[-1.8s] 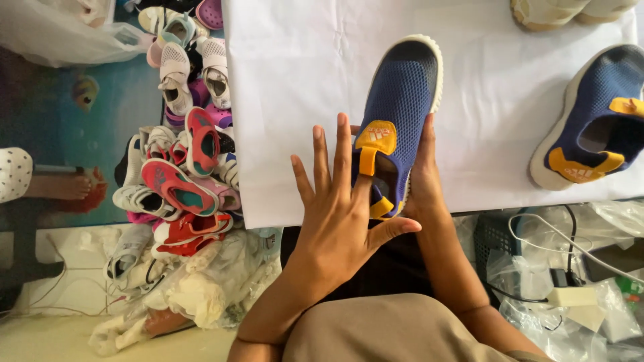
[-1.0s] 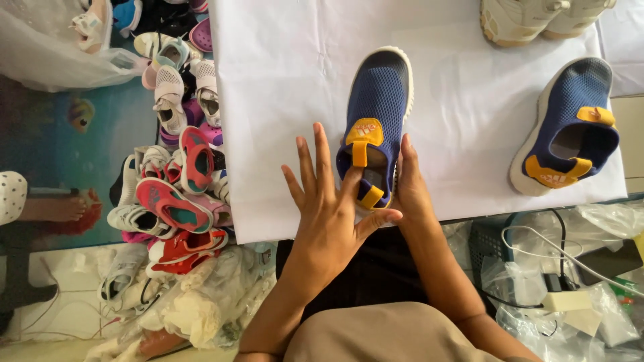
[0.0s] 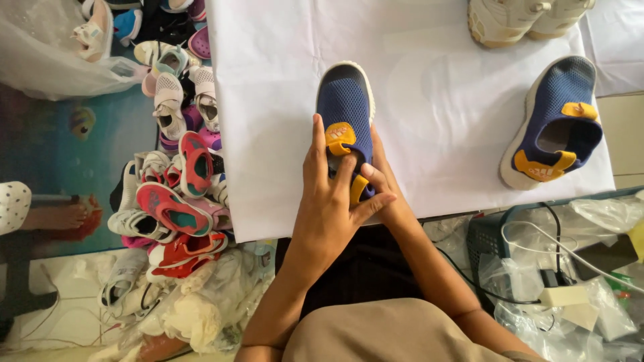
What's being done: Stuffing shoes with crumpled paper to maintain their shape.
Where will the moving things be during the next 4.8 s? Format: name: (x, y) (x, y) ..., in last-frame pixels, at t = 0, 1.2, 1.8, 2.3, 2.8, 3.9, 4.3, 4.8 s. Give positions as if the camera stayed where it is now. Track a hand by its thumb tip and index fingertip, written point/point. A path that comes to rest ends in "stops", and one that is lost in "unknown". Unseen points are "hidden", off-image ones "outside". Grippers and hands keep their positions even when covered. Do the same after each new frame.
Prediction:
left hand: (398, 196)/(359, 161) (332, 169)/(334, 116) (327, 165)/(322, 114) (320, 164)/(316, 113) (320, 173)/(311, 115) (332, 172)/(317, 113) (347, 162)/(321, 108) (342, 164)/(322, 116)
right hand: (363, 170)/(357, 118) (353, 180)/(366, 119) (356, 171)/(363, 122) (508, 222)/(502, 207) (625, 214)/(628, 178) (609, 172)/(614, 169) (390, 167)/(413, 131) (363, 146)/(366, 105)

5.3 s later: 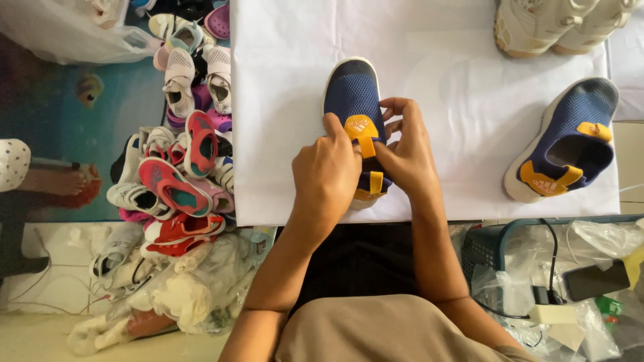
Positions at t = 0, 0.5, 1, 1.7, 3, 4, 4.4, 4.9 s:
blue mesh slip-on shoe with yellow tabs: (357, 131) (356, 133) (376, 137) (387, 135) (404, 140) (365, 133) stops
left hand: (352, 151)/(330, 127) (350, 155)/(330, 127) (342, 169)/(344, 130) (426, 214)/(384, 183) (419, 227)/(389, 165) (342, 158)/(340, 136) (350, 158)/(345, 132) (348, 160)/(349, 130)
right hand: (376, 143)/(382, 104) (376, 152)/(375, 102) (424, 105)/(384, 95) (429, 118)/(379, 98) (446, 125)/(405, 100) (399, 106)/(395, 92) (373, 138)/(390, 100) (382, 157)/(382, 127)

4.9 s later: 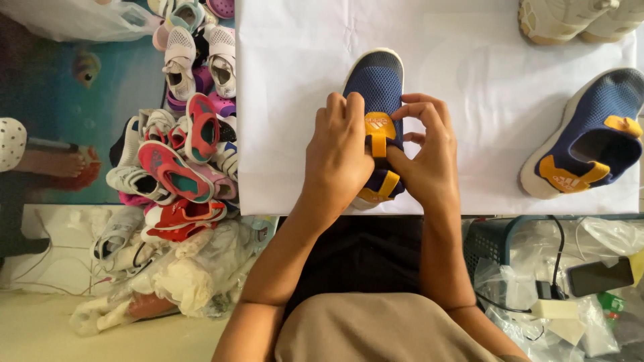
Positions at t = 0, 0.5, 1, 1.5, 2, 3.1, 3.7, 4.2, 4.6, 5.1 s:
blue mesh slip-on shoe with yellow tabs: (375, 127) (372, 129) (373, 124) (373, 122) (372, 122) (370, 117) (367, 115) (367, 120) stops
left hand: (356, 150)/(358, 118) (355, 165)/(352, 128) (345, 150)/(354, 118) (352, 152)/(352, 110) (357, 107)/(359, 103) (353, 129)/(352, 89) (349, 128)/(351, 90) (351, 145)/(338, 111) (344, 146)/(339, 129) (345, 148)/(336, 124)
right hand: (392, 147)/(393, 115) (386, 164)/(392, 126) (388, 161)/(392, 122) (399, 145)/(391, 114) (384, 145)/(404, 124) (400, 113)/(402, 95) (396, 129)/(395, 103) (396, 138)/(394, 112) (385, 147)/(390, 118) (403, 102)/(411, 96)

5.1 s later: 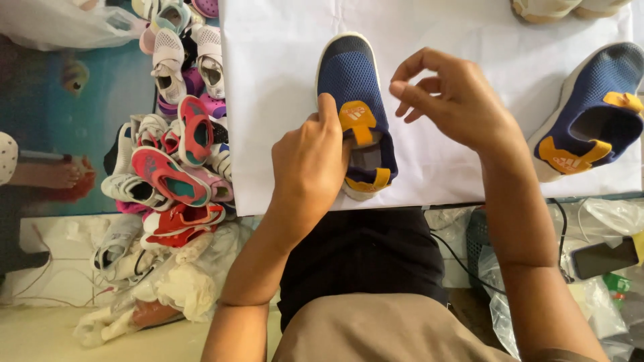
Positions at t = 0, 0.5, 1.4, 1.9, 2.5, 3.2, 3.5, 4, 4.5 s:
left hand: (337, 143)/(326, 118) (356, 140)/(327, 114) (339, 144)/(326, 116) (335, 154)/(325, 123) (335, 155)/(327, 122) (340, 151)/(331, 120) (340, 154)/(332, 121) stops
right hand: (393, 93)/(401, 87) (393, 125)/(387, 90) (371, 126)/(369, 102) (355, 107)/(349, 61) (367, 140)/(350, 62) (383, 128)/(365, 82) (390, 136)/(369, 77) (378, 150)/(363, 80) (377, 148)/(363, 97)

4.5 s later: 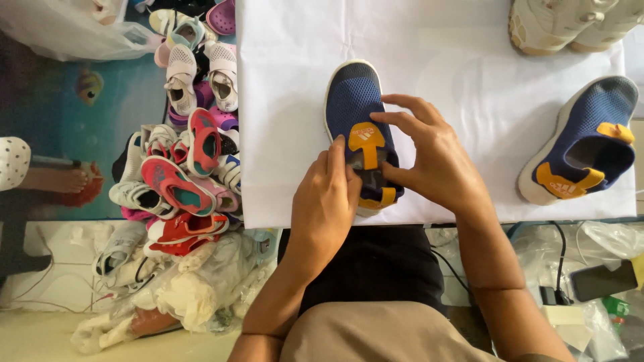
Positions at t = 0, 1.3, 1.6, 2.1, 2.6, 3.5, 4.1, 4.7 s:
left hand: (349, 177)/(340, 140) (354, 174)/(343, 140) (356, 176)/(343, 142) (353, 174)/(341, 141) (352, 177)/(327, 123) (353, 177)/(328, 120) (358, 172)/(333, 122) (360, 166)/(335, 121)
right hand: (385, 168)/(373, 120) (373, 179)/(358, 135) (367, 169)/(352, 122) (365, 167)/(344, 105) (364, 166)/(340, 100) (368, 149)/(355, 80) (391, 144)/(371, 93) (402, 125)/(398, 98)

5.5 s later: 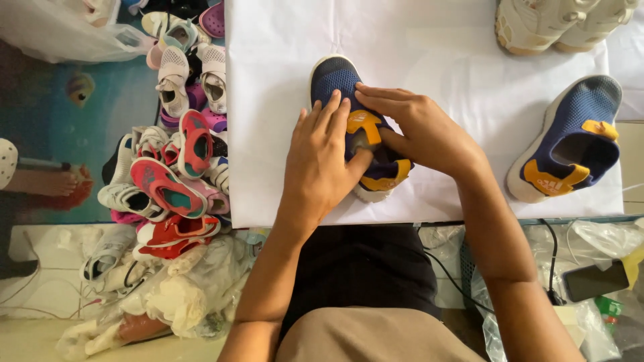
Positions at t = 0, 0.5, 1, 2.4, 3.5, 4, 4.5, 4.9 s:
blue mesh slip-on shoe with yellow tabs: (356, 126) (358, 128) (357, 123) (358, 128) (357, 109) (352, 116) (356, 122) (358, 122)
left hand: (361, 152)/(346, 102) (371, 138)/(341, 85) (356, 134)/(346, 85) (344, 145)/(338, 88) (342, 161)/(329, 111) (340, 167)/(330, 121) (372, 166)/(331, 130) (401, 191)/(355, 144)
right hand: (384, 127)/(360, 98) (385, 150)/(366, 105) (389, 136)/(379, 101) (392, 151)/(389, 120) (369, 148)/(378, 106) (375, 143)/(371, 118) (372, 137)/(372, 120) (380, 140)/(375, 118)

